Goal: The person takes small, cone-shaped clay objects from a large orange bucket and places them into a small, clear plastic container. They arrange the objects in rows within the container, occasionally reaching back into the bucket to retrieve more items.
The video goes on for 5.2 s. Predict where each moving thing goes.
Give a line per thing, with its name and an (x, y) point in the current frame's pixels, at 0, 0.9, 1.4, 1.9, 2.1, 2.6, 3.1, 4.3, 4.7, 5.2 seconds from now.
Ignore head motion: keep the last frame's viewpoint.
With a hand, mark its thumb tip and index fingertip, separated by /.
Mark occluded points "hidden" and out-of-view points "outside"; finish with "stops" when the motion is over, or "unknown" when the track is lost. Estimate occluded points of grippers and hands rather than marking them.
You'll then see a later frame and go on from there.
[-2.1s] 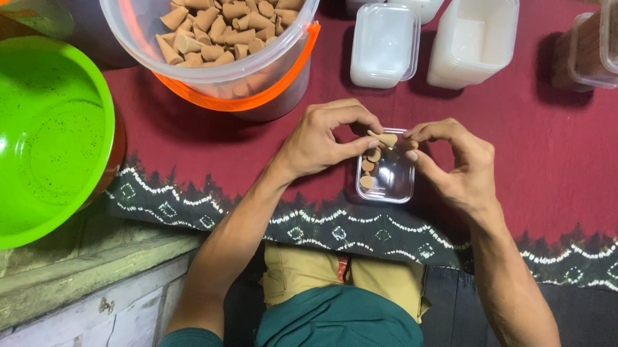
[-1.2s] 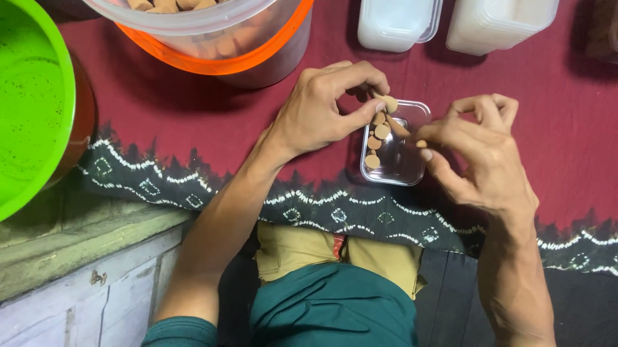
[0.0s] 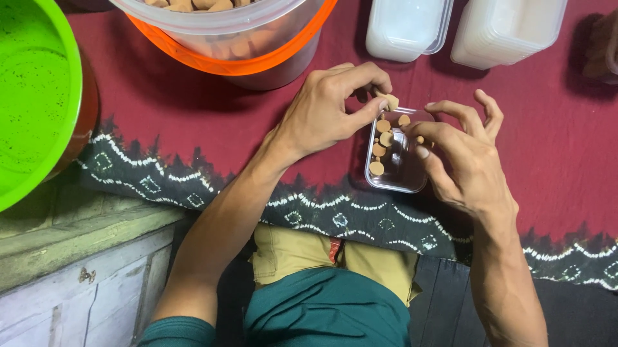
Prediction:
tan clay cone: (389, 101) (388, 104) (392, 109) (393, 110) (393, 109) (392, 110) (391, 109) (395, 117) (399, 118) (400, 119)
brown clay cone: (420, 140) (410, 140) (425, 135) (420, 131) (413, 130) (424, 129) (424, 132) (431, 128) (434, 126) hidden
left hand: (392, 101)/(386, 98) (386, 103)/(384, 99) (391, 107)/(387, 103) (395, 108)/(389, 105) (394, 107)/(389, 103) (392, 107)/(388, 104) (392, 106)/(388, 101) (394, 115)/(391, 109) stops
right hand: (420, 145)/(414, 134) (410, 142)/(398, 135) (428, 138)/(417, 127) (421, 138)/(425, 125) (413, 138)/(417, 122) (424, 134)/(424, 124) (425, 137)/(418, 126) (433, 133)/(424, 121) (431, 127)/(433, 116) (409, 134)/(418, 118)

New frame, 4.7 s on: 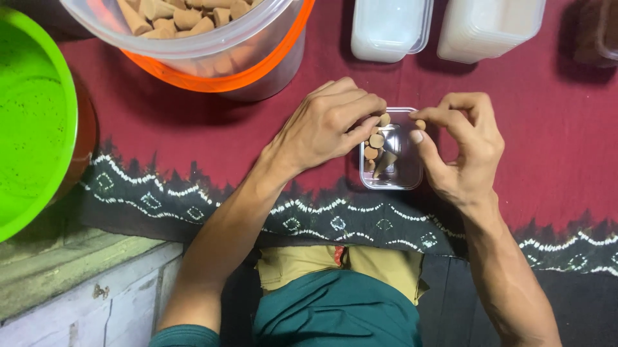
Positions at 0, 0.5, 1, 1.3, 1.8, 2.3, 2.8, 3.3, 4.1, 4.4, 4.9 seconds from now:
left hand: (382, 116)/(380, 112) (378, 116)/(379, 110) (377, 117)/(379, 114) (376, 117)/(379, 113) (376, 119)/(379, 116) (381, 118)/(377, 113) (378, 118)/(376, 113) (375, 119)/(379, 114) (379, 123)/(385, 117) (381, 123)/(387, 121) (367, 138)/(370, 139)
right hand: (416, 126)/(418, 114) (397, 133)/(405, 117) (400, 130)/(397, 120) (396, 130)/(394, 121) (406, 133)/(399, 125) (397, 121)/(417, 116) (394, 118)/(414, 119) (404, 120)/(411, 119) (400, 116)/(410, 120) stops

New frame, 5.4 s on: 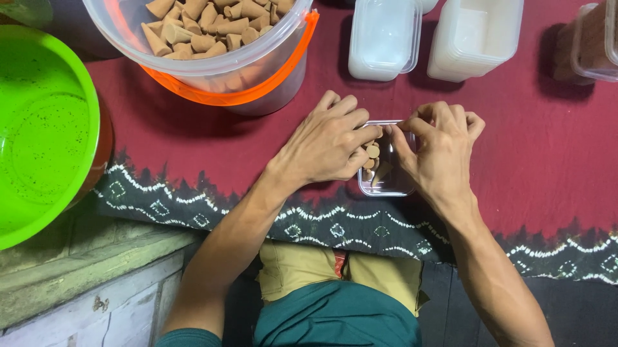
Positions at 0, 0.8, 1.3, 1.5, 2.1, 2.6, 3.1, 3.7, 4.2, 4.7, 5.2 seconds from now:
left hand: (357, 148)/(363, 144) (354, 149)/(370, 139) (354, 151)/(372, 138) (355, 151)/(370, 139) (354, 152)/(367, 142) (356, 147)/(376, 135) (355, 147)/(376, 134) (353, 152)/(368, 140) (354, 148)/(376, 133) stops
right hand: (394, 127)/(404, 133) (395, 127)/(402, 133) (402, 131)/(405, 132) (399, 132)/(400, 131) (398, 136)/(394, 133) (404, 142)/(413, 128) (398, 142)/(401, 133) (395, 146)/(391, 139) (403, 139)/(406, 131) (399, 146)/(400, 136) (397, 140)/(393, 133)

